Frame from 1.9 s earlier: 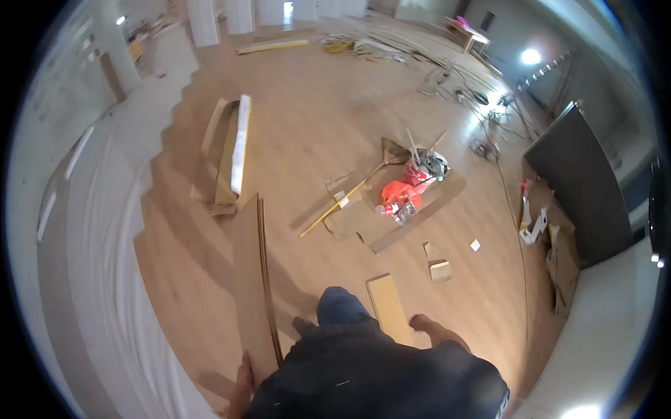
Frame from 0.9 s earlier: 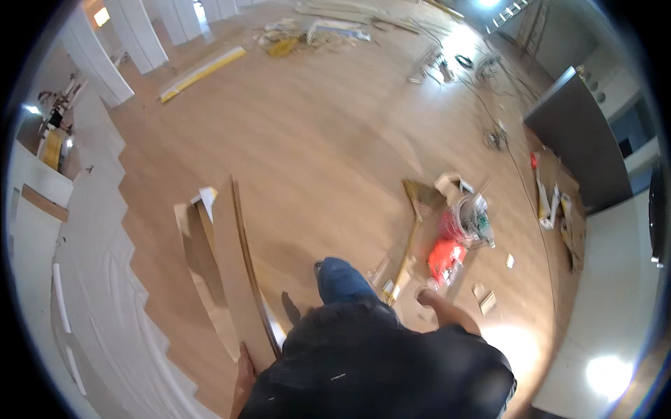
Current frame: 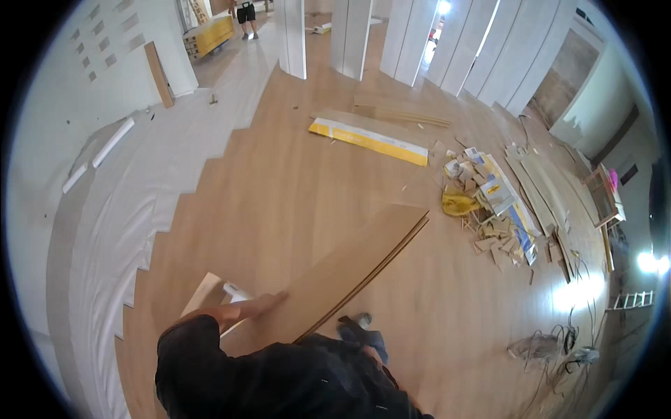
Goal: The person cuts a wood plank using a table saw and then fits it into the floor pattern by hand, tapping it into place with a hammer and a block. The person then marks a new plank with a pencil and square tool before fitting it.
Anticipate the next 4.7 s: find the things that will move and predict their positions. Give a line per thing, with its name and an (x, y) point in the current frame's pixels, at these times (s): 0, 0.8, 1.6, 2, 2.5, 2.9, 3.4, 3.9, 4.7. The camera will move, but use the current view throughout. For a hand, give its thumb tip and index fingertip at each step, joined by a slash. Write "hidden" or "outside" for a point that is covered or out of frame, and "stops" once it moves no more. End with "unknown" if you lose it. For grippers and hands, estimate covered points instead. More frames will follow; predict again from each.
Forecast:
long wood floor plank: (320, 281) (428, 175) (431, 181) (425, 178) (426, 193) (428, 195) (421, 196) (421, 203) (451, 142)
long wood floor plank: (351, 292) (488, 149) (475, 175) (457, 185) stops
small narrow wood scrap: hidden (504, 208) (504, 208) (502, 212) (513, 242) hidden hidden hidden hidden
left hand: (284, 293)/(281, 303) (412, 166)/(402, 182) (425, 170)/(414, 173) (417, 177)/(409, 180) (413, 193)/(406, 195) (416, 202)/(409, 196) (410, 198)/(406, 198) (413, 197)/(408, 197) (448, 147)/(443, 142)
right hand: (356, 339)/(357, 337) (471, 243)/(467, 249) (503, 212)/(508, 217) (498, 216)/(502, 215) (509, 248)/(513, 250) (520, 212)/(522, 216) (520, 213)/(522, 216) (507, 231)/(510, 236) (504, 227)/(508, 231)

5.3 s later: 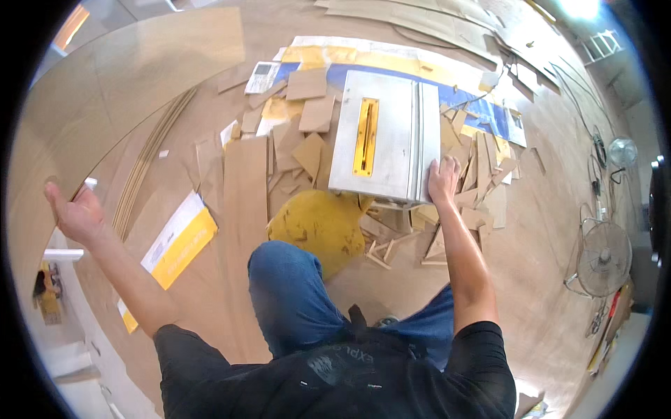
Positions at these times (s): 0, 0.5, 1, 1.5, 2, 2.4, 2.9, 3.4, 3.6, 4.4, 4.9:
long wood floor plank: (84, 110) (256, 31) (327, 62) (345, 85) (346, 89) (345, 91) (344, 93) (337, 97) (336, 99) (333, 107) (335, 108)
left hand: (49, 187)/(50, 176) (151, 77)/(155, 64) (273, 83)/(274, 75) (325, 97)/(323, 92) (328, 102)/(327, 99) (328, 103)/(325, 100) (328, 104)/(327, 102) (327, 106)/(327, 105) (327, 107)/(326, 106) (325, 116)/(325, 114) (326, 120)/(326, 119)
right hand: (436, 162)/(449, 156) (504, 103)/(502, 106) (536, 138)/(529, 133) (450, 116)/(449, 121) (442, 121)/(445, 124) (441, 121)/(444, 125) (443, 123)/(446, 126) (442, 124)/(445, 128) (443, 127)/(446, 131) (443, 135)/(446, 138) (444, 139)/(446, 144)

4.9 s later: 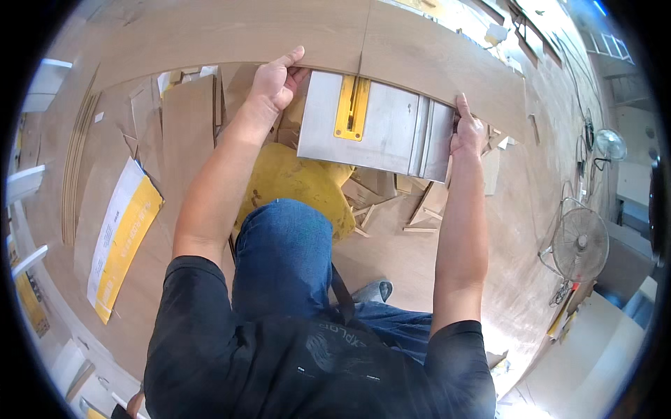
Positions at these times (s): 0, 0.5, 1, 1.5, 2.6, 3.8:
long wood floor plank: (317, 34) (324, 43) (325, 54) (322, 68) (257, 91) (137, 193)
long wood floor plank: (188, 136) (188, 136) (188, 136) (188, 136) (188, 136) (213, 186)
short cut piece of floor plank: hidden hidden hidden hidden (436, 125) (454, 254)
left hand: (298, 50)/(298, 49) (294, 64)/(291, 59) (288, 81)/(287, 77) (286, 96)/(286, 90) (287, 133)/(286, 125) (192, 198)/(191, 206)
right hand: (460, 95)/(458, 100) (459, 106)/(457, 110) (457, 119)/(452, 124) (457, 135)/(451, 142) (457, 165)/(457, 173) (451, 270)/(454, 266)

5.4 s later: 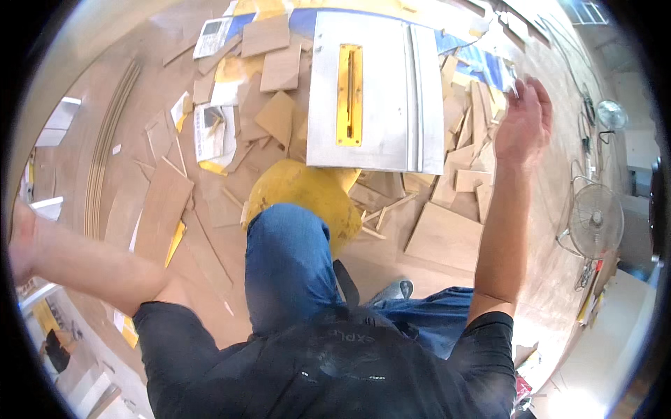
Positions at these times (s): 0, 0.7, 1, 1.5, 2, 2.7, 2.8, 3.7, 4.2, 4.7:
long wood floor plank: hidden (308, 10) (381, 19) (384, 30) (380, 35) (377, 37) (377, 37) (373, 46) (370, 52) (372, 56)
right hand: (530, 91)/(531, 81) (539, 126)/(530, 110) (527, 93)/(523, 89) (470, 72)/(467, 73) (449, 68)/(447, 71) (448, 70)/(446, 73) (449, 71)/(448, 74) (450, 82)/(447, 84) (449, 89)/(447, 88) (483, 98)/(480, 96)

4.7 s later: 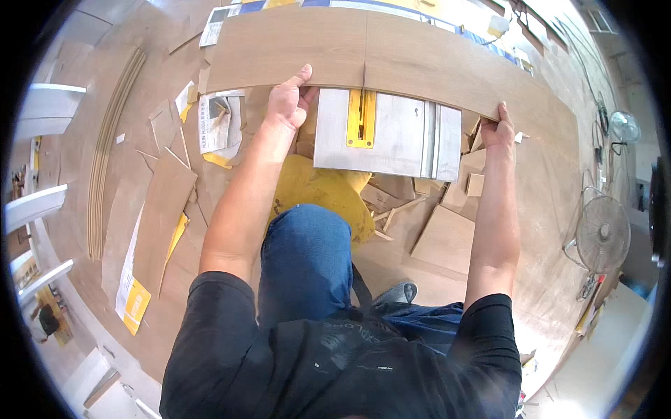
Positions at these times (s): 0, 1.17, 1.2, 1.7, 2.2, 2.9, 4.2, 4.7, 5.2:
long wood floor plank: (391, 54) (390, 74) (390, 73) (392, 84) (391, 92) (459, 115) (487, 158) (461, 93) (146, 93)
half-length cut piece of floor plank: hidden hidden hidden hidden hidden (283, 97) (177, 166) (164, 193) (164, 193)
left hand: (308, 67)/(304, 65) (307, 91)/(302, 86) (306, 92)/(302, 88) (304, 104)/(302, 97) (304, 113)/(302, 108) (302, 125)/(302, 120) (198, 164)/(202, 165) (163, 143)/(169, 144) (144, 45)/(159, 53)
right hand: (502, 104)/(500, 101) (505, 123)/(501, 119) (505, 123)/(501, 120) (505, 133)/(500, 130) (504, 141)/(500, 138) (505, 152)/(500, 149) (533, 186)/(522, 179) (566, 130)/(545, 110) (310, 50)/(329, 28)

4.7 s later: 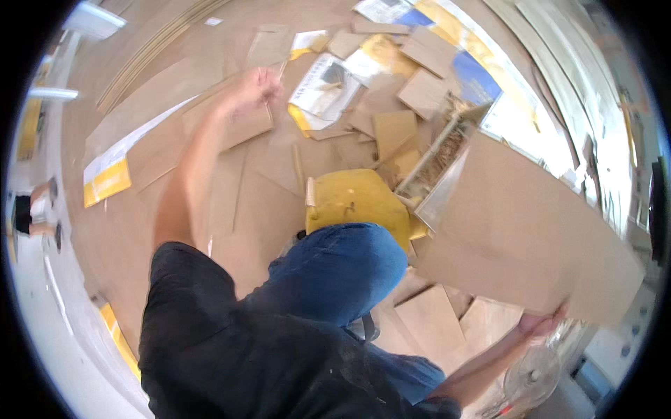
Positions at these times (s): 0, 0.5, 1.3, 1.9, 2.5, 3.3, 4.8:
long wood floor plank: (524, 230) (344, 43) (285, 72) (332, 131) (479, 406) outside outside
short cut piece of floor plank: (432, 325) (432, 325) (432, 325) (436, 356) outside outside outside
left hand: (279, 82)/(282, 87) outside/(381, 19) (243, 181)/(242, 196) (268, 159)/(249, 186) outside/(501, 402) outside outside
right hand: (567, 302)/(564, 280) (524, 199)/(533, 182) (507, 241)/(515, 240) (429, 350)/(431, 346) outside outside outside

